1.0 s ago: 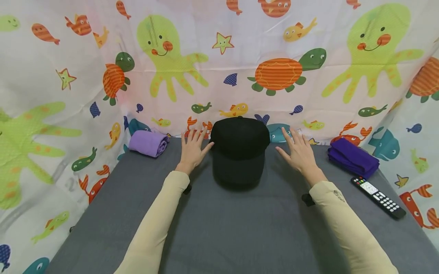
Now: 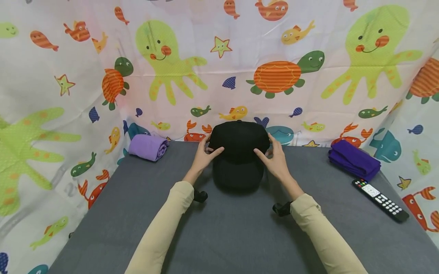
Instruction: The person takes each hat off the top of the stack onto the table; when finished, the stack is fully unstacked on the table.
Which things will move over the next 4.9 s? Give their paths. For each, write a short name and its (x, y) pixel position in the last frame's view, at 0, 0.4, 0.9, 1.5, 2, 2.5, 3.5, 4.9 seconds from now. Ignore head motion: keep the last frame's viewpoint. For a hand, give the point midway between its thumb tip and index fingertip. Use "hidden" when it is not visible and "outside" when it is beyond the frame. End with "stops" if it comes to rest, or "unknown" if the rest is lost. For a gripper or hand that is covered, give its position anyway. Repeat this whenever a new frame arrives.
plain black cap: (239, 154) (239, 154) (235, 157) (225, 165) (212, 173) (196, 183) (181, 192) (181, 186)
left hand: (217, 141) (217, 141) (213, 142) (204, 149) (190, 159) (175, 169) (162, 177) (167, 200)
right hand: (264, 142) (263, 142) (259, 144) (249, 150) (236, 158) (221, 168) (205, 179) (198, 195)

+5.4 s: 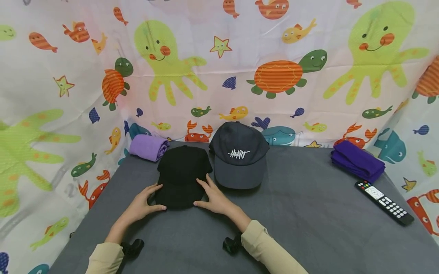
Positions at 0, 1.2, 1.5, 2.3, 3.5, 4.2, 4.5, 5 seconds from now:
plain black cap: (182, 176) (186, 160) stops
gray HEART cap: (239, 155) (239, 155) (239, 155) (239, 155) (238, 155) (240, 155) (241, 158) (248, 166)
left hand: (167, 195) (173, 175) (174, 175) (195, 165) (225, 158) (227, 159) (226, 157) (224, 156)
right hand: (198, 189) (199, 176) (200, 177) (202, 180) (255, 155) (263, 155) (267, 154) (273, 157)

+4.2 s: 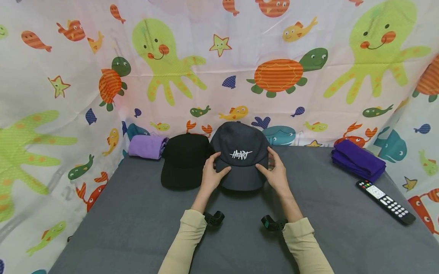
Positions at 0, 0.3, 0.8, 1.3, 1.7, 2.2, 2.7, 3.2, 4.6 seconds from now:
gray HEART cap: (240, 155) (242, 158) (248, 167) (255, 172) (265, 176) (279, 184) (299, 196) (314, 204) (307, 191)
left hand: (227, 159) (226, 158) (224, 156) (231, 161) (241, 166) (253, 173) (271, 185) (283, 192) (290, 207)
right hand: (264, 155) (267, 154) (274, 158) (283, 165) (291, 169) (305, 177) (327, 189) (345, 199) (329, 201)

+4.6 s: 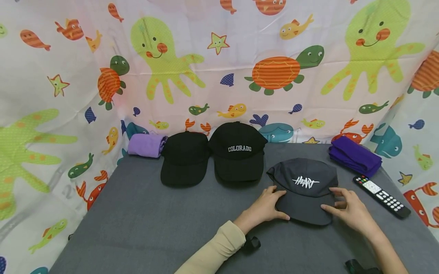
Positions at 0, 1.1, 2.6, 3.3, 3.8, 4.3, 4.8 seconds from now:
gray HEART cap: (305, 186) (304, 167) (302, 156) stops
left hand: (289, 203) (291, 183) (294, 176) (279, 171) (254, 168) (236, 165) (226, 162)
right hand: (326, 196) (323, 189) (321, 178) (300, 167) (277, 165) (264, 161) (262, 158)

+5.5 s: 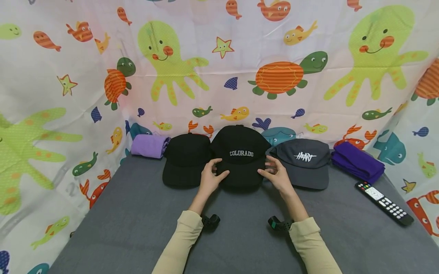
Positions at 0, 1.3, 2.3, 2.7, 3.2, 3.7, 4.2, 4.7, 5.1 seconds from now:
black COLORADO cap: (241, 156) (237, 168) (215, 170) (206, 175) (189, 186) (170, 197) (148, 211) (135, 220) (134, 216)
left hand: (227, 164) (211, 157) (190, 160) (183, 165) (165, 176) (148, 188) (127, 203) (111, 214) (112, 210)
right hand: (264, 162) (263, 157) (245, 162) (237, 168) (221, 179) (204, 193) (186, 207) (174, 217) (169, 217)

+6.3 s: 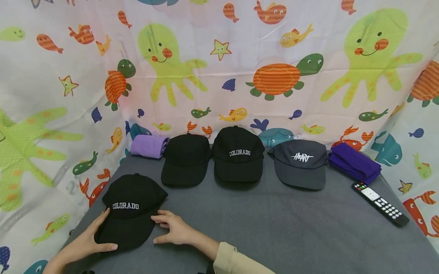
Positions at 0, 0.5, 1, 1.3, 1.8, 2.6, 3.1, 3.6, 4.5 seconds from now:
black COLORADO cap: (128, 209) (125, 204) (127, 195) stops
left hand: (116, 222) (115, 220) (116, 213) (118, 211) (126, 197) (159, 186) (185, 182) (212, 179) (228, 168)
right hand: (155, 227) (153, 219) (152, 208) (155, 207) (162, 200) (196, 182) (217, 176) (239, 170) (257, 167)

